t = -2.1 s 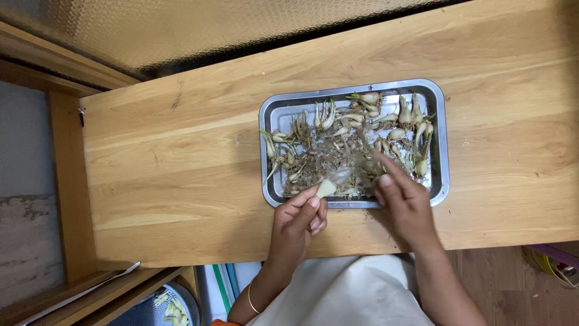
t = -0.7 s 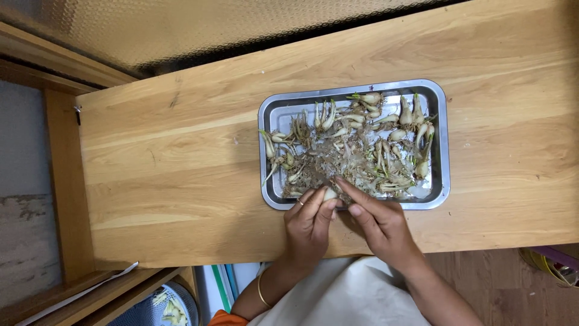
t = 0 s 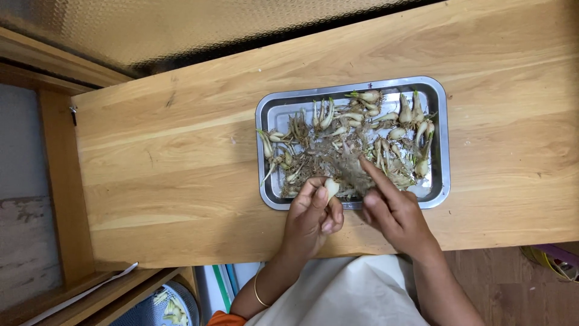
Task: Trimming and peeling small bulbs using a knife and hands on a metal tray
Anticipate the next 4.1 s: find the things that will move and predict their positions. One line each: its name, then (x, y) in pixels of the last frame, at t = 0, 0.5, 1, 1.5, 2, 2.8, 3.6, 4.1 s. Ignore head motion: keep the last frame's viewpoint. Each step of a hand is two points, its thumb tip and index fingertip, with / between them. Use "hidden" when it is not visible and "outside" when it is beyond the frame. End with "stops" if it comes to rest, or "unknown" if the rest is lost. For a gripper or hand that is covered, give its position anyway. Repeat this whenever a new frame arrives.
small knife with yellow handle: (366, 188) (350, 209) (349, 203) (374, 179) (369, 191) (346, 208) (349, 204) (358, 188)
small pale bulb: (330, 188) (331, 191) (332, 197) (332, 188) (334, 192) (328, 204) (332, 197) (334, 193)
left hand: (322, 190)/(331, 182) (323, 195)/(333, 184) (327, 197)/(336, 188) (322, 184)/(340, 172) (321, 190)/(341, 180) (335, 208)/(331, 237) (331, 195)/(346, 209) (332, 199)/(339, 183)
right hand: (372, 198)/(363, 162) (362, 217)/(354, 174) (362, 212)/(348, 186) (377, 176)/(376, 160) (376, 196)/(356, 171) (353, 221)/(343, 187) (357, 210)/(349, 171) (369, 180)/(341, 172)

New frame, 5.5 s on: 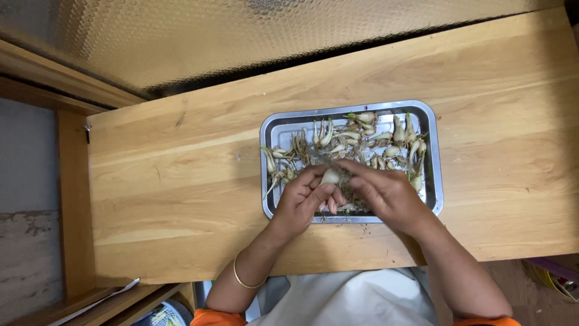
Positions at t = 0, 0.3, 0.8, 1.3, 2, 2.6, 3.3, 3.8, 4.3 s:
small knife with yellow handle: (348, 177) (343, 177) (344, 179) (350, 187) (342, 194) (341, 201) (369, 172) (356, 194) (365, 197)
small pale bulb: (330, 177) (327, 169) (330, 177) (329, 180) (330, 192) (331, 193) (332, 195) (331, 188) hidden
left hand: (331, 185)/(338, 168) (328, 179)/(334, 161) (332, 184)/(338, 171) (331, 187)/(334, 165) (331, 196)/(341, 209) (324, 196)/(327, 229) (332, 202)/(342, 191) (332, 197)/(334, 174) (320, 176)/(325, 177)
right hand: (358, 181)/(340, 162) (355, 182)/(336, 154) (345, 179)/(333, 164) (358, 193)/(343, 159) (349, 198)/(335, 175) (349, 208)/(331, 176) (374, 173)/(359, 163) (363, 199)/(344, 175) (375, 205)/(353, 183)

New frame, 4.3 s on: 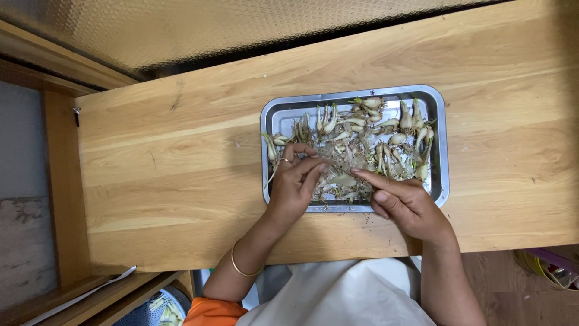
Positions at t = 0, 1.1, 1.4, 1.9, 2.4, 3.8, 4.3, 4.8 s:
small knife with yellow handle: (369, 186) (359, 185) (346, 182) (351, 182) (362, 185) (371, 189) (363, 198) (368, 188)
small pale bulb: hidden (336, 172) (333, 170) (330, 175) (334, 173) (339, 184) (340, 191) (342, 187)
left hand: (323, 164)/(328, 165) (332, 180)/(340, 168) (331, 179)/(336, 197) (330, 179)/(336, 169) (325, 177)/(337, 166) (326, 185)/(343, 178) (328, 190)/(338, 193) (331, 186)/(346, 181)
right hand: (380, 193)/(357, 171) (365, 193)/(349, 164) (354, 194)/(343, 167) (359, 190)/(346, 159) (369, 180)/(345, 162) (379, 188)/(357, 165) (371, 206)/(349, 181) (374, 191)/(352, 171)

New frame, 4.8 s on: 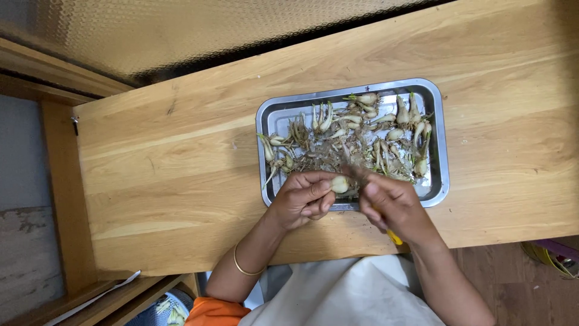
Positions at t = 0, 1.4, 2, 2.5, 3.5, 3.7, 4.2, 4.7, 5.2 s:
small knife with yellow handle: (365, 186) (378, 182) (351, 205) (367, 195) (357, 205) (374, 196) (372, 199) (356, 215) (362, 205)
small pale bulb: (339, 185) (333, 173) (339, 186) (333, 191) (334, 186) (333, 186) (332, 193) (341, 197) (338, 203)
left hand: (328, 185)/(343, 179) (331, 181)/(338, 164) (335, 197)/(336, 178) (331, 197)/(332, 181) (325, 191)/(327, 180) (322, 191)/(327, 180) (331, 201)/(325, 179) (333, 208)/(339, 186) (340, 213)/(342, 191)
right hand: (371, 189)/(348, 169) (379, 190)/(379, 144) (358, 212)/(353, 166) (374, 203)/(357, 173) (359, 210)/(353, 168) (381, 198)/(366, 166) (377, 207)/(364, 171) (364, 222)/(355, 179) (369, 216)/(353, 183)

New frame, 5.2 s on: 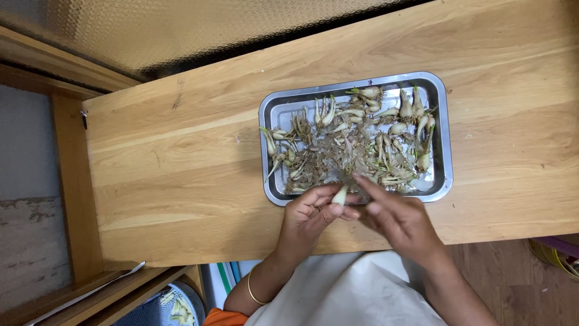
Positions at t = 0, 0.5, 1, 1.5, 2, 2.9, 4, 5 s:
small knife with yellow handle: (364, 198) (370, 184) (376, 184) (358, 203) (357, 202) (368, 227) (357, 221) (358, 223)
small pale bulb: (340, 197) (337, 197) (332, 191) (335, 195) (332, 195) (330, 191) stops
left hand: (342, 206)/(345, 185) (353, 211)/(338, 189) (343, 201)/(327, 184) (348, 203)/(327, 194) (345, 204)/(323, 191) (340, 202)/(322, 188) (338, 206)/(324, 189) (326, 201)/(327, 191)
right hand: (370, 209)/(355, 176) (381, 197)/(369, 169) (383, 194)/(366, 168) (364, 208)/(344, 175) (364, 208)/(348, 181) (374, 218)/(348, 181) (361, 219)/(344, 188) (363, 221)/(343, 195)

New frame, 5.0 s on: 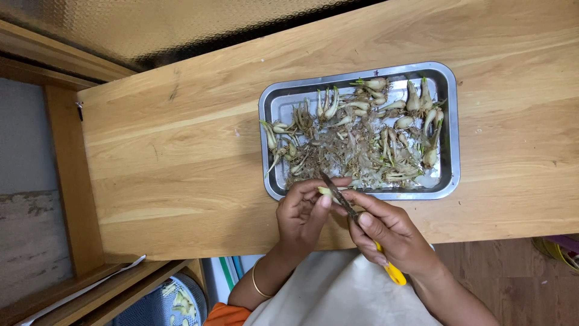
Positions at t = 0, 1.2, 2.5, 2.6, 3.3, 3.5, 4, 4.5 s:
small knife with yellow handle: (359, 222) (338, 214) (353, 194) (356, 189) (371, 190) (336, 219) (339, 213) (353, 213)
small pale bulb: (327, 193) (323, 178) (323, 196) (319, 199) (318, 189) (321, 189) (315, 199) (306, 193)
left hand: (326, 200)/(328, 190) (329, 193)/(314, 177) (324, 207)/(316, 199) (322, 209)/(314, 199) (316, 197)/(322, 184) (317, 196)/(319, 182) (315, 207)/(314, 192) (306, 200)/(308, 188)
right hand: (364, 221)/(344, 193) (345, 225)/(335, 184) (355, 211)/(355, 181) (359, 205)/(358, 175) (374, 201)/(366, 166) (339, 226)/(339, 177) (343, 224)/(335, 185) (352, 212)/(340, 178)

